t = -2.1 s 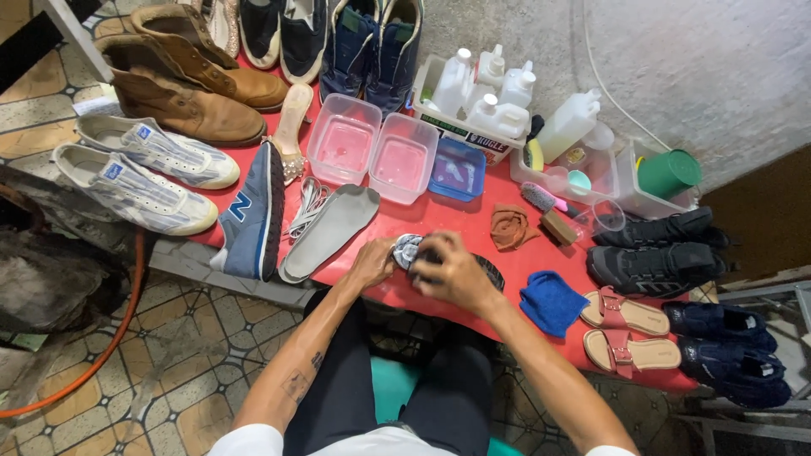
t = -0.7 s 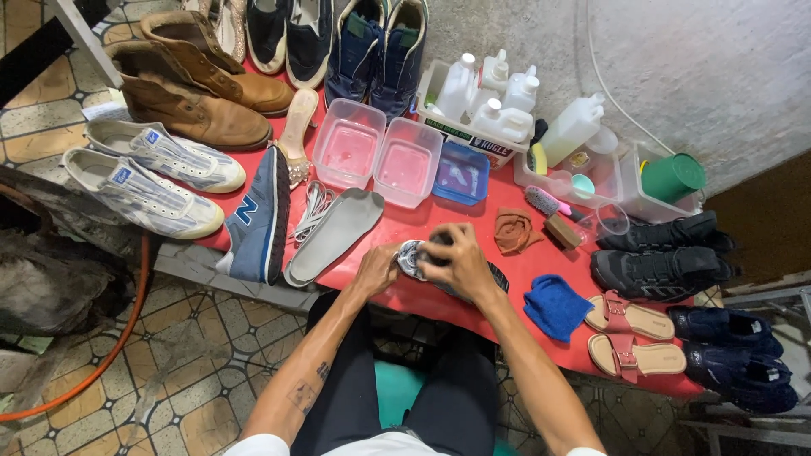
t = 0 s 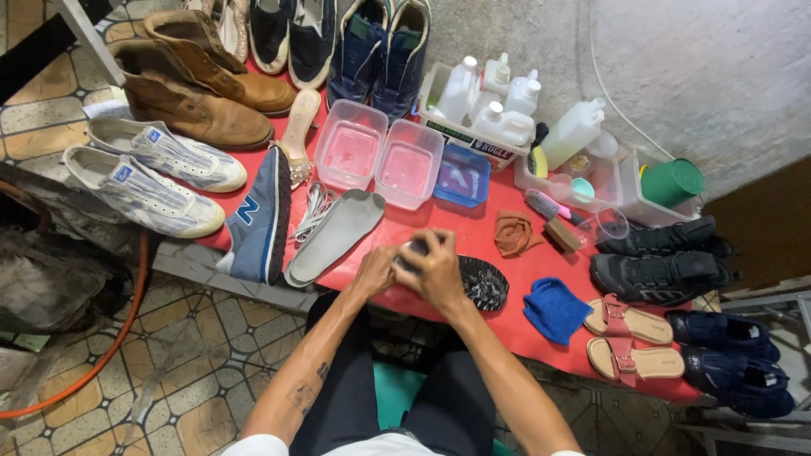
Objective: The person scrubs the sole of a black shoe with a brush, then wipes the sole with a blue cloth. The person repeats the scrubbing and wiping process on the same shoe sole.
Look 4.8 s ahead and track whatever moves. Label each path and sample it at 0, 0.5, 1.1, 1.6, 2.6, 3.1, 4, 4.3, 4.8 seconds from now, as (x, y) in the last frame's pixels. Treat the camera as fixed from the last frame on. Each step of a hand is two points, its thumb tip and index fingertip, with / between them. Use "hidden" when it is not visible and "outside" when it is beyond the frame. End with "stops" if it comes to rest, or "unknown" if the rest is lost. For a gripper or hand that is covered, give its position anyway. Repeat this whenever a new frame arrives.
black scrub brush: (417, 251) (443, 255) (439, 261) (438, 263) (436, 265) (431, 272) (454, 254) (441, 272) (455, 253)
left hand: (404, 271)/(405, 263) (409, 268)/(405, 262) (407, 268)/(403, 265) (406, 266)/(404, 264) (407, 269)/(404, 265) (412, 265)/(406, 263) (423, 275)/(425, 250) stops
right hand: (395, 269)/(400, 253) (427, 273)/(449, 230) (431, 285)/(440, 252) (429, 288)/(435, 256) (422, 288)/(433, 256) (417, 295)/(432, 265) (439, 276)/(446, 245) (432, 299)/(434, 265) (445, 277)/(453, 245)

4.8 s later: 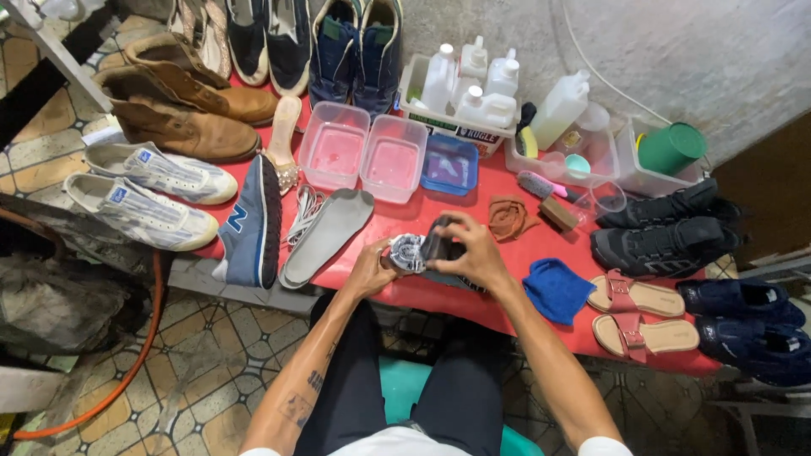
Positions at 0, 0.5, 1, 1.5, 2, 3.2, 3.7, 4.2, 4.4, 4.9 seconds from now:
black scrub brush: (440, 242) (436, 237) (416, 264) (423, 242) (423, 236) (398, 263) (418, 252) (442, 237) (425, 265) (429, 235)
left hand: (411, 271)/(411, 241) (412, 272)/(410, 240) (399, 267)/(410, 244) (412, 273)/(409, 243) (413, 274)/(410, 243) (411, 285)/(404, 257) (405, 266)/(406, 244) stops
right hand: (432, 266)/(437, 234) (424, 256)/(434, 227) (403, 288)/(407, 258) (410, 261)/(417, 233) (409, 252)/(419, 225) (386, 286)/(384, 256) (408, 279)/(408, 248) (429, 258)/(436, 230) (419, 291)/(414, 259) (423, 257)/(428, 228)

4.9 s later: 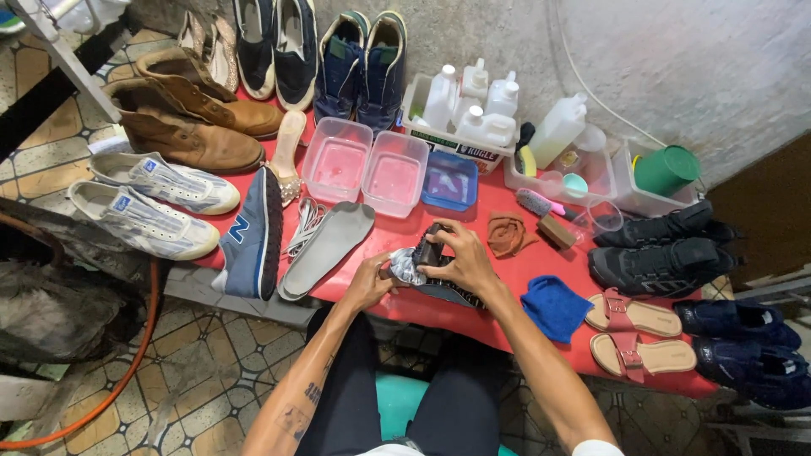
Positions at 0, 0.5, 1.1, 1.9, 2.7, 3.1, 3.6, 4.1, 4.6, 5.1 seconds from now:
black scrub brush: (430, 248) (427, 257) (432, 264) (427, 283) (433, 255) (425, 278) (431, 254) (409, 277) (407, 258) (401, 255)
right hand: (422, 270)/(428, 241) (416, 285)/(419, 256) (426, 294)/(426, 264) (423, 314)/(420, 280) (427, 276)/(427, 247) (417, 302)/(415, 274) (420, 270)/(427, 243) (399, 300)/(400, 270) (400, 277)/(404, 250) (388, 283)/(394, 256)

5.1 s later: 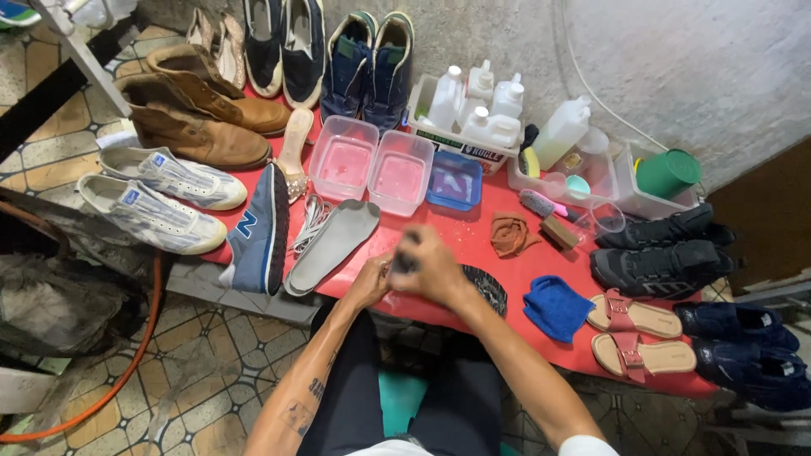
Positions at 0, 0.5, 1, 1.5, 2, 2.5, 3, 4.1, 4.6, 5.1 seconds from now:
black scrub brush: (405, 253) (410, 273) (443, 254) (426, 291) (449, 259) (433, 273) (433, 260) (447, 259) (429, 296) (439, 256)
right hand: (392, 281)/(399, 254) (400, 299)/(399, 269) (429, 274)/(438, 245) (418, 317)/(415, 289) (440, 283)/(444, 253) (421, 298)/(422, 268) (420, 277)/(426, 253) (430, 279)/(438, 250) (420, 322)/(417, 293) (426, 269)/(436, 243)

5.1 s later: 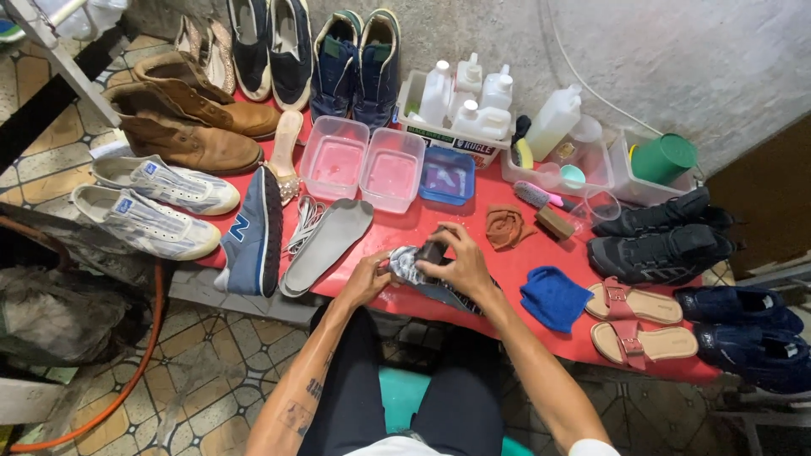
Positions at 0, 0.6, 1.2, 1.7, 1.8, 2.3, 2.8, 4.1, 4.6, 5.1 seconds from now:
black scrub brush: (432, 252) (466, 222) (462, 245) stops
blue cloth: (555, 298) (555, 298) (553, 289) (534, 296) (526, 289) (451, 273) (428, 263) (449, 288) (441, 278) (438, 258)
left hand: (404, 281)/(409, 254) (404, 287)/(408, 263) (404, 289)/(406, 258) (414, 294)/(408, 259) (411, 293)/(406, 257) (405, 288)/(405, 258) stops
right hand: (420, 266)/(428, 239) (447, 219)/(488, 202) (520, 286)/(545, 271) (539, 282)/(540, 280) (514, 275)/(530, 274) (436, 287)/(448, 254) (405, 279)/(423, 247) (470, 271)/(470, 276) (465, 253)/(456, 252) (446, 266)/(474, 223)

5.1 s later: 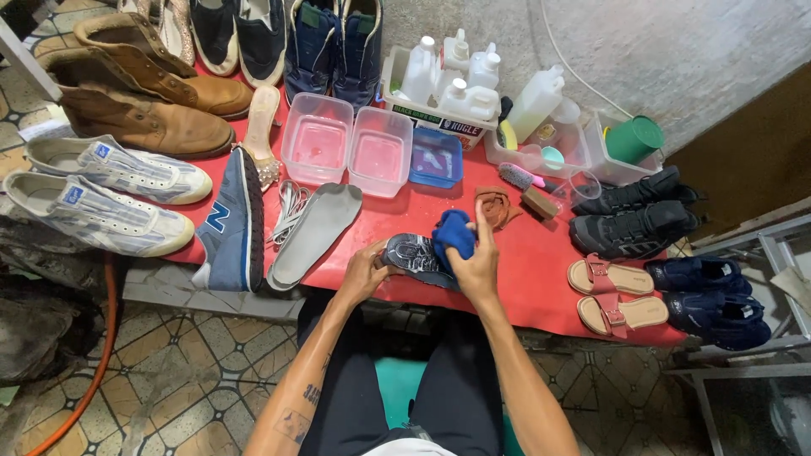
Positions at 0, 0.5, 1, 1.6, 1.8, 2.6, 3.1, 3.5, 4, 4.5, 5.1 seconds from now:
blue cloth: (454, 239) (424, 238) (402, 239) (396, 264) (424, 274) (457, 261) (426, 257) (433, 272) (412, 252) (423, 286) (417, 272)
left hand: (400, 273)/(399, 240) (398, 271)/(400, 240) (396, 272)/(399, 253) (373, 262)/(392, 247) (399, 268)/(398, 253) (405, 269)/(394, 244) (400, 269)/(393, 248) (398, 269)/(394, 249) (398, 267)/(395, 250) (397, 269)/(395, 259) (398, 269)/(395, 257)
right hand: (449, 248)/(477, 203) (421, 245)/(419, 237) (403, 245)/(405, 242) (394, 284)/(382, 277) (418, 293)/(403, 287) (453, 246)/(468, 237) (415, 278)/(427, 240) (438, 282)/(434, 271) (425, 259)/(417, 239) (438, 298)/(419, 282) (434, 285)/(420, 268)

